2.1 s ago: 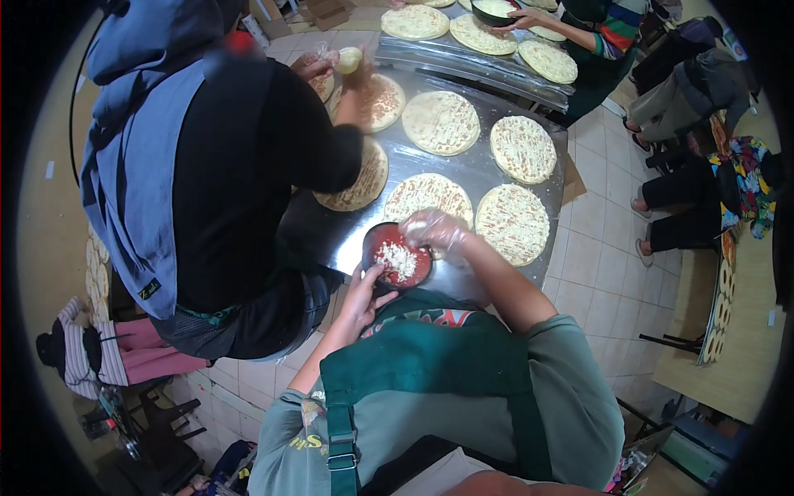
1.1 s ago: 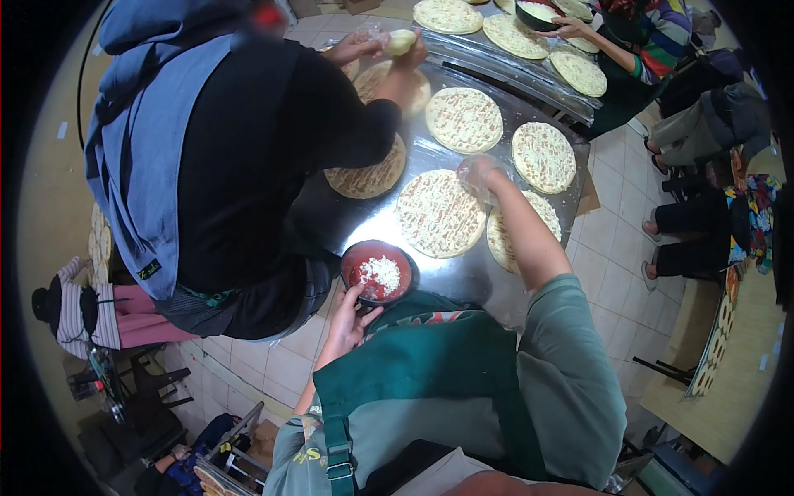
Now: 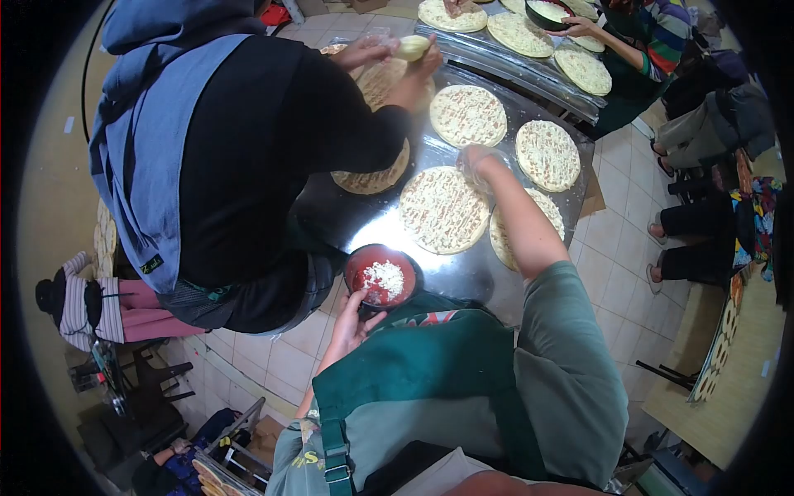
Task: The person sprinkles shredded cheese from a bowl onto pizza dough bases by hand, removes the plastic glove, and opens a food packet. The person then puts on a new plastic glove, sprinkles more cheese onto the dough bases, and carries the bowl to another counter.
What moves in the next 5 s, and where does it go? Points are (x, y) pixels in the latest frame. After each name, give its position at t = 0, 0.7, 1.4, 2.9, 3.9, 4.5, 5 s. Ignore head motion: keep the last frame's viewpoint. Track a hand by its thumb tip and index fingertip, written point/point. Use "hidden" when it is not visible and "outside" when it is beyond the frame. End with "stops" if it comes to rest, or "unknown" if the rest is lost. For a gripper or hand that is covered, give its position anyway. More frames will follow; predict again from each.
red bowl of shredded cheese: (381, 277) (373, 279) (369, 283) (378, 269) (371, 273) (361, 279) (352, 288)
left hand: (363, 291)/(359, 285) (354, 292)/(352, 283) (354, 307)/(347, 283) (356, 278)/(354, 270) (348, 282)/(349, 274) (339, 288)/(341, 280) (331, 297)/(334, 290)
right hand: (465, 164)/(466, 165) (472, 216)/(470, 208) (380, 307)/(386, 291) (484, 210)/(483, 204) (475, 228)/(477, 221) (456, 246)/(455, 240) (423, 226)/(423, 224)

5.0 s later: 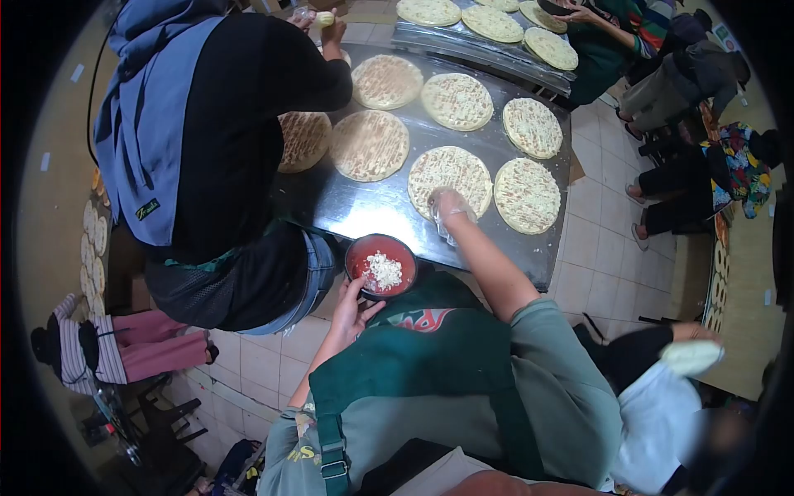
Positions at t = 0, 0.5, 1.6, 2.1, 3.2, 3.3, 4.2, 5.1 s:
red bowl of shredded cheese: (381, 267) (393, 264) (430, 258) (433, 239) (436, 238) (437, 238) (446, 232) (426, 237)
left hand: (362, 278)/(360, 274) (375, 285)/(365, 268) (411, 262)/(409, 257) (414, 242)/(411, 244) (415, 242)/(413, 245) (416, 243)/(413, 245) (427, 238)/(423, 241) (411, 251)/(401, 252)
right hand: (435, 201)/(433, 201) (377, 275)/(376, 262) (454, 265)/(446, 253) (517, 237)/(512, 233) (539, 230)/(540, 229) (543, 229)/(545, 228) (564, 200)/(562, 196) (523, 99)/(520, 97)

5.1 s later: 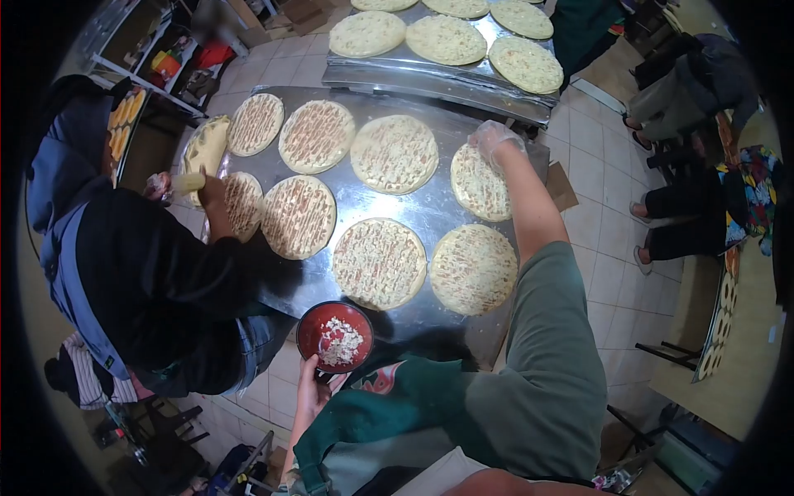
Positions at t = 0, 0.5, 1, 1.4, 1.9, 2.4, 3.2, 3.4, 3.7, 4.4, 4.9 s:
red bowl of shredded cheese: (335, 337) (336, 336) (337, 336) (336, 339) (334, 341) (344, 335) (375, 315) (375, 312) (364, 317) (358, 314) (356, 318)
left hand: (313, 359)/(314, 348) (315, 358)/(317, 349) (316, 357)/(319, 349) (314, 358)/(318, 351) (311, 360)/(315, 354) (318, 355)/(325, 349) (351, 334)/(345, 319) (349, 331)/(347, 316) (338, 336)/(337, 324) (334, 334)/(329, 320) (330, 339)/(329, 327)
right hand: (477, 144)/(475, 140) (461, 158)/(465, 156) (470, 180)/(467, 178) (508, 138)/(513, 130) (517, 144)/(517, 141) (511, 125)/(507, 126) (409, 288)/(394, 285) (444, 213)/(440, 212) (524, 139)/(521, 135) (504, 131)/(507, 131) (541, 142)/(539, 138)

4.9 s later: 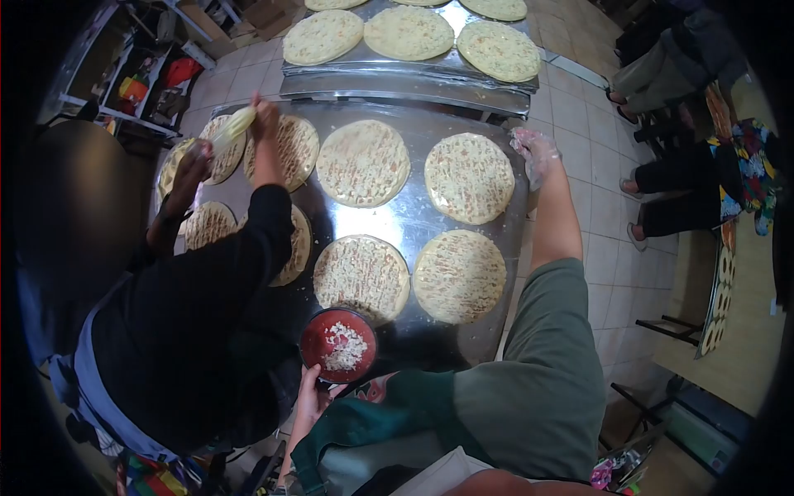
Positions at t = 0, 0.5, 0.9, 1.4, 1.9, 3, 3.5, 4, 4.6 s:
red bowl of shredded cheese: (339, 345) (355, 358) (408, 367) stops
clear plastic glove: hidden hidden hidden hidden hidden (518, 440) (606, 473) (482, 424) (516, 408)
left hand: (316, 368)/(315, 353) (329, 374)/(330, 358) (384, 381)/(386, 363) (367, 398)/(363, 388) (524, 449)/(526, 457) (527, 424)/(521, 431) (458, 427)/(449, 423) (387, 405)/(382, 399) (356, 377)/(353, 374)
right hand: (521, 134)/(519, 129) (548, 225)/(548, 217) (548, 332)/(553, 323) (555, 411)/(556, 408) (553, 474)/(548, 471) (526, 444)/(524, 436) (599, 484)/(605, 478) (491, 428)/(492, 421) (516, 417)/(518, 413)

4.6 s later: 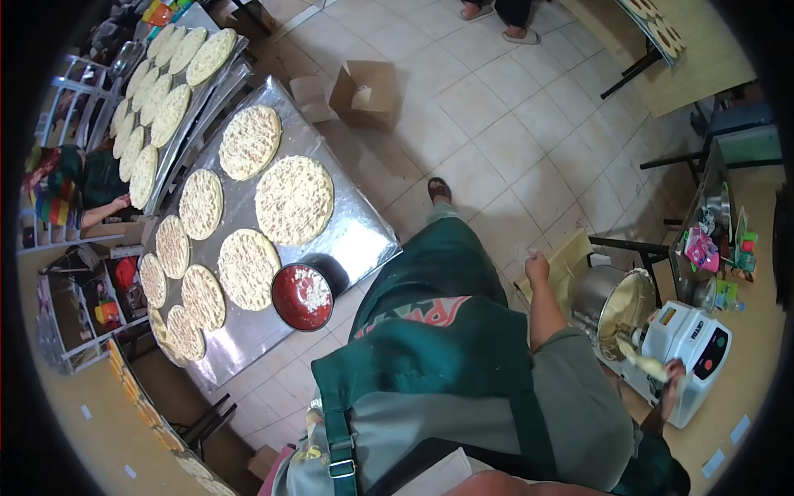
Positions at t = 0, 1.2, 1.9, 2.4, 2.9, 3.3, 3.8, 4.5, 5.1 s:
clear plastic glove: (521, 257) (436, 307) (359, 362) (447, 356) (603, 280) (668, 217) (724, 257) hidden hidden
left hand: (340, 346)/(342, 346) (316, 383)/(316, 380) (334, 375)/(329, 361) (421, 337)/(420, 334) (587, 290)/(587, 287) (633, 165)/(631, 163) (632, 138)/(630, 136) (571, 141)/(560, 141) (486, 120)/(481, 130)
right hand: (527, 265)/(529, 260) (444, 309)/(445, 303) (397, 356)/(387, 344) (475, 364)/(469, 352) (596, 315)/(610, 292) (667, 231)/(668, 227) (725, 265)/(728, 265) (691, 102)/(689, 100) (556, 17)/(552, 20)

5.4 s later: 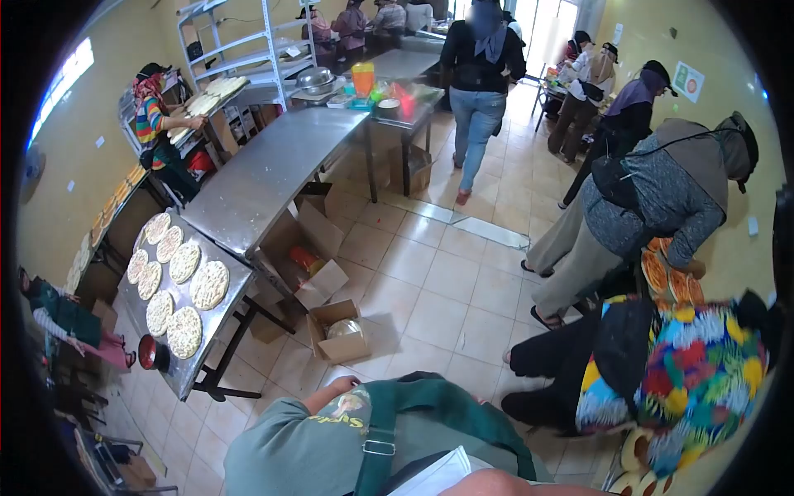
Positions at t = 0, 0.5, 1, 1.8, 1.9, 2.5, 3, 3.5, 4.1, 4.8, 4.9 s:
green packet: hidden (421, 94) (421, 94) (422, 92) (421, 94) (410, 59) (418, 54) (418, 57) (424, 66) stops
left hand: (360, 391)/(360, 385) (360, 323)/(356, 322) (410, 167)/(406, 169) (383, 149)/(378, 154) (377, 143)/(374, 147) (407, 67)/(394, 64) (414, 63)/(409, 56) (417, 61)/(415, 54) (428, 67)/(427, 59) (428, 70)/(426, 65) (427, 69)/(425, 66)
right hand: (497, 414)/(495, 413) (506, 275)/(503, 276) (528, 238)/(528, 238) (417, 100)/(412, 91) (416, 101)/(413, 93) (418, 51)/(415, 51) (430, 44)/(426, 40) (427, 54)/(423, 53) (433, 66)/(430, 67) (433, 45)/(433, 42) (437, 42)/(437, 38)

